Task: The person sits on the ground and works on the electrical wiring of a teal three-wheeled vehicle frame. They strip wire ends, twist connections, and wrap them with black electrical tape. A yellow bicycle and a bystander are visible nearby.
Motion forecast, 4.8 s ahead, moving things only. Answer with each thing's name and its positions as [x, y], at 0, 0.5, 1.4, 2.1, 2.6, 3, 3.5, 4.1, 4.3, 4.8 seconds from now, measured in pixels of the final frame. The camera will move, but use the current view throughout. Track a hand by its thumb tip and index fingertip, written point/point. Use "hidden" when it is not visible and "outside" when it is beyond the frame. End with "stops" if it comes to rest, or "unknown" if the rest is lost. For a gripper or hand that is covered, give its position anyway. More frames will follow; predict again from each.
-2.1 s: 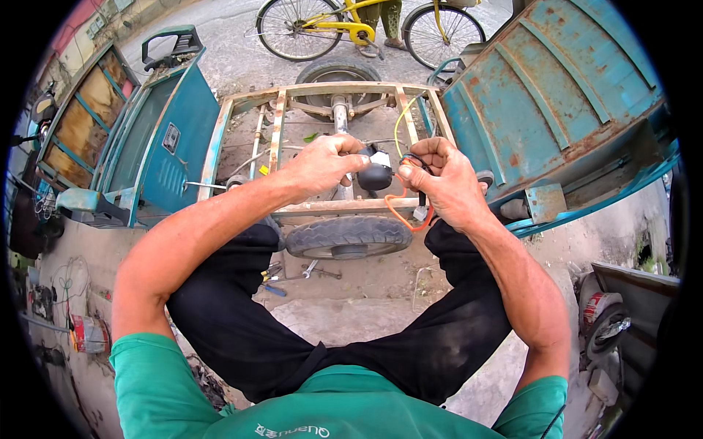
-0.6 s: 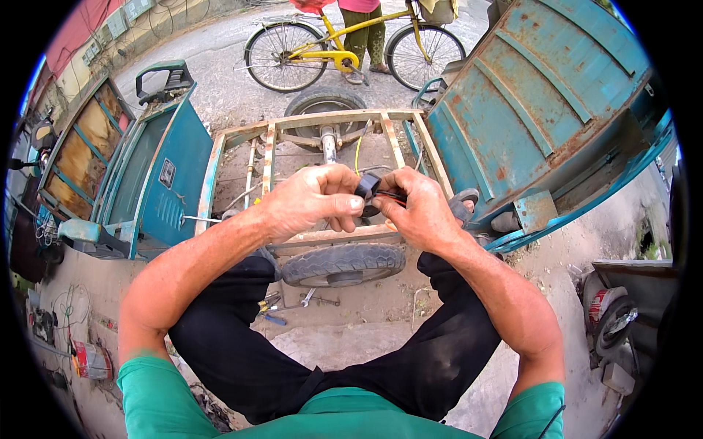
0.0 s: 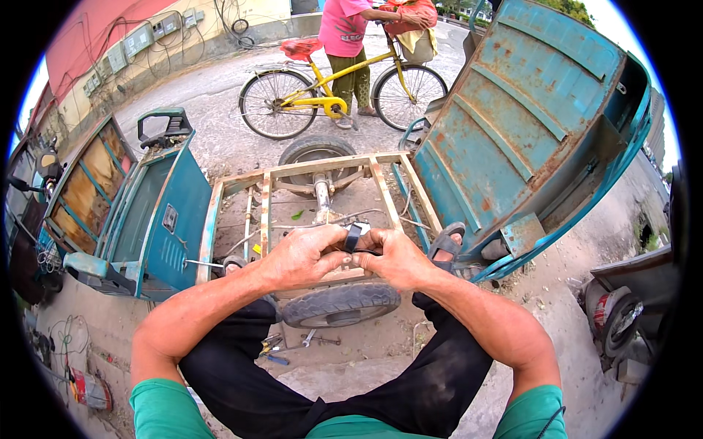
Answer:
black electrical tape roll: [353, 237] [348, 233] [346, 277] [359, 281] [372, 241] [370, 230] [353, 259] [340, 279] stops
orange, black and yellow wire harness: [367, 251] [364, 251] [370, 259] [378, 266] [372, 265] [372, 259] [375, 257] [369, 266] stops
left hand: [344, 259]/[344, 246] [346, 240]/[338, 234] [336, 261]/[338, 254] [342, 264]/[344, 263] [337, 255]/[338, 248] [335, 253]/[339, 241] [338, 253]/[349, 245] [333, 263]/[333, 259] stops
right hand: [353, 260]/[359, 257] [354, 258]/[367, 251] [363, 267]/[358, 249] [367, 274]/[364, 257] [365, 235]/[356, 240] [362, 229]/[352, 236] [368, 236]/[359, 223] [364, 277]/[354, 247] [363, 277]/[353, 248] [357, 278]/[356, 263]

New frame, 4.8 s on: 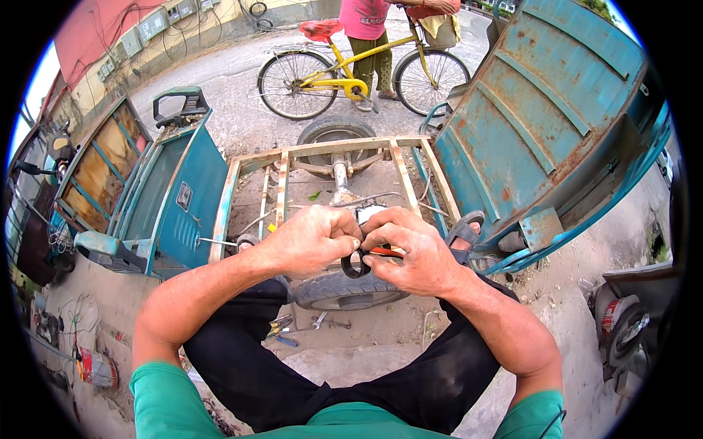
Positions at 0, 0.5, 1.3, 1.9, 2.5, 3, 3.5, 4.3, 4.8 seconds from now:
black electrical tape roll: [355, 263] [362, 261] [356, 263] [355, 272] [370, 234] [373, 234] [369, 239] stops
orange, black and yellow wire harness: [386, 251] [390, 243] [386, 250] [390, 258] [394, 256] [402, 257] [393, 260] [393, 256] [393, 262]
left hand: [351, 244]/[351, 243] [355, 244]/[353, 242] [354, 242]/[356, 244] [358, 254]/[357, 253] [362, 251]/[364, 232] [365, 258]/[357, 244] [362, 263]/[353, 248] stops
right hand: [374, 261]/[374, 245] [374, 248]/[381, 239] [376, 261]/[371, 236] [374, 263]/[378, 256] [390, 224]/[390, 229] [392, 224]/[389, 230] [388, 233]/[389, 230] [390, 237]/[399, 233] [392, 233]/[395, 235]

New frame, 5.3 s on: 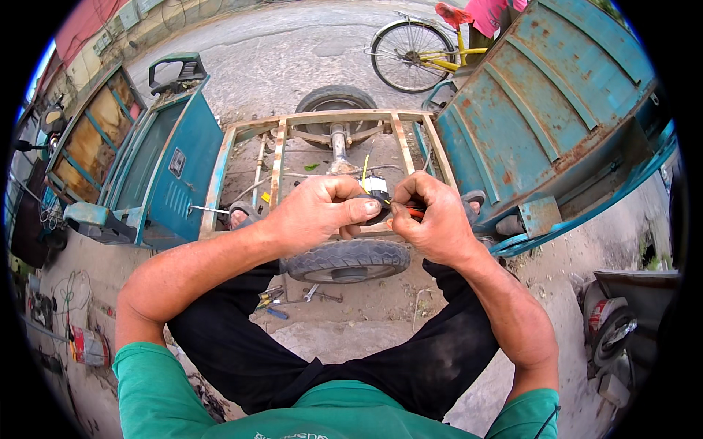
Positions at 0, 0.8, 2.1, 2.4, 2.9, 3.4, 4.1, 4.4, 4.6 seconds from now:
black electrical tape roll: [376, 206] [376, 181] [370, 236] [385, 235] [400, 186] [393, 185] [359, 229] [361, 236] [362, 239]
orange, black and yellow wire harness: [409, 211] [401, 233] [399, 223] [401, 222] [394, 218] [399, 221] [381, 225] [379, 223] [379, 229]
left hand: [373, 216]/[365, 217] [373, 206]/[360, 200] [353, 216]/[362, 214] [350, 215]/[362, 212] [348, 205]/[363, 192] [354, 207]/[378, 199] [338, 214]/[355, 205] [353, 218]/[361, 205] [355, 224]/[360, 211]
right hand: [397, 209]/[403, 200] [383, 213]/[390, 207] [387, 232]/[381, 210] [383, 226]/[387, 207] [388, 180]/[390, 186] [387, 193]/[385, 200] [367, 233]/[366, 211] [369, 235]/[367, 215] [373, 244]/[368, 217]

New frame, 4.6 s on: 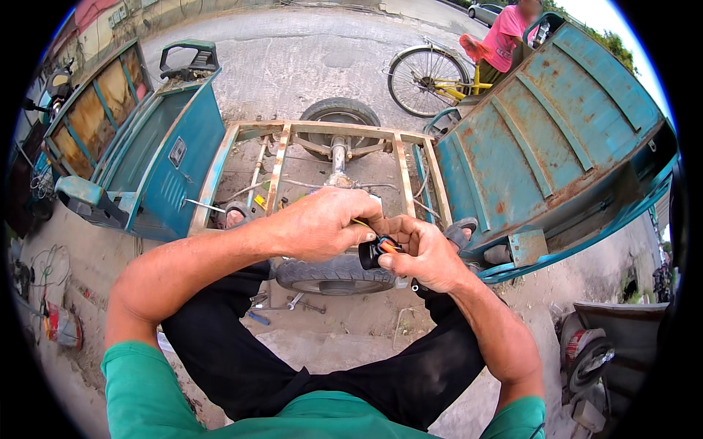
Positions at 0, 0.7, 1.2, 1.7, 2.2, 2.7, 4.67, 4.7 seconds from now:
black electrical tape roll: [370, 255] [377, 265] [375, 258] [404, 233] [399, 228] [367, 256] stops
orange, black and yellow wire harness: [388, 247] [396, 249] [397, 249] [402, 262] [392, 259] [389, 262] [397, 271] [395, 272]
left hand: [366, 239]/[372, 227] [372, 238]/[376, 239] [367, 236]/[371, 241] [375, 235]/[376, 229] [389, 248]/[366, 240] [376, 243]/[352, 243] [359, 248]/[385, 238] [359, 248]/[384, 240]
right hand: [381, 261]/[376, 234] [394, 266]/[388, 234] [381, 254]/[386, 237] [396, 226]/[394, 221] [385, 222]/[382, 236] [388, 241]/[384, 217] [382, 246]/[374, 249] [382, 246]/[374, 250]

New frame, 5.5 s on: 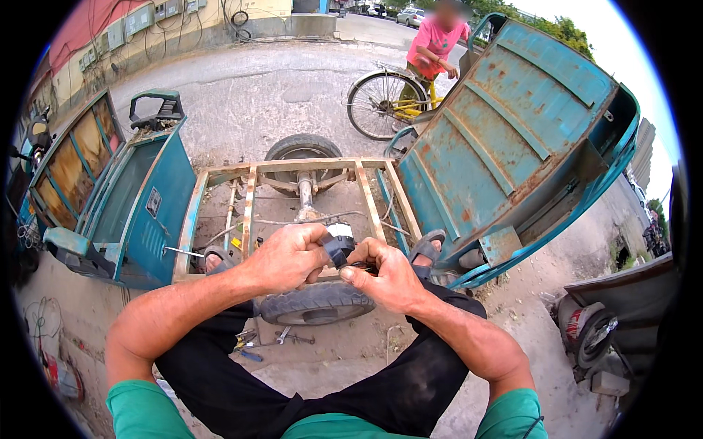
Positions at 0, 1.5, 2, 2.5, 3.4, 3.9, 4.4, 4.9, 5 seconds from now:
black electrical tape roll: [335, 251] [337, 270] [344, 246] [336, 281] [338, 246] [338, 259] [337, 281] [339, 267] [341, 253]
orange, black and yellow wire harness: [360, 267] [362, 272] [366, 268] [365, 287] [366, 263] [360, 278] stops
left hand: [331, 252]/[332, 253] [336, 260]/[341, 258] [336, 257]/[335, 240] [329, 278]/[357, 266] [335, 244]/[333, 254] [331, 259]/[343, 233] [330, 272]/[353, 265] [346, 256]/[346, 253] [345, 248]/[342, 251]
right hand: [343, 272]/[354, 268] [354, 276]/[355, 275] [345, 266]/[360, 277] [347, 263]/[350, 279] [352, 260]/[357, 262] [350, 252]/[360, 273] [349, 260]/[363, 277] [357, 252]/[364, 272] [356, 255]/[363, 271]

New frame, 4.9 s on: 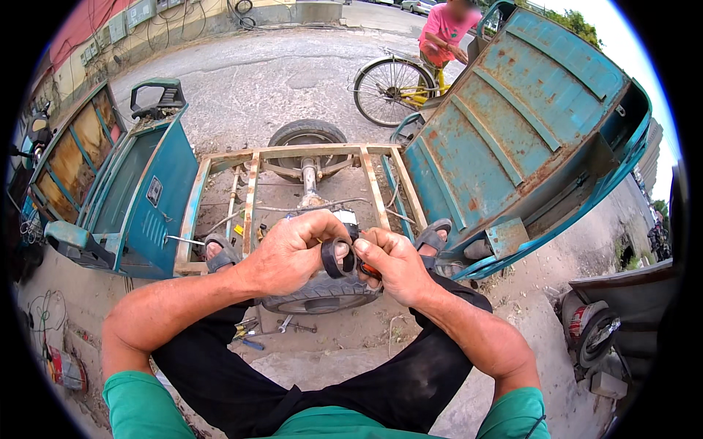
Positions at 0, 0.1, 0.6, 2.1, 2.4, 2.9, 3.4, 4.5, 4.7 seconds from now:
black electrical tape roll: [337, 258] [339, 244] [339, 239] [338, 255] [335, 280] [342, 242] [343, 260] [345, 233] [342, 228]
orange, black and yellow wire harness: [369, 271] [365, 271] [361, 274] [365, 273] [370, 276] [369, 264] [364, 272] [353, 262] [349, 264]
left hand: [344, 247]/[345, 243] [343, 238]/[340, 241] [328, 244]/[336, 234] [332, 256]/[350, 224] [330, 268]/[354, 259] [348, 230]/[345, 235] [339, 235]/[347, 221] [342, 223]/[343, 233] [327, 227]/[335, 229]
right hand: [356, 243]/[364, 264] [355, 246]/[363, 263] [347, 254]/[358, 268] [351, 245]/[365, 267] [350, 253]/[359, 271] [359, 232]/[368, 256] [354, 243]/[371, 264] [362, 244]/[372, 259] [348, 253]/[362, 257]

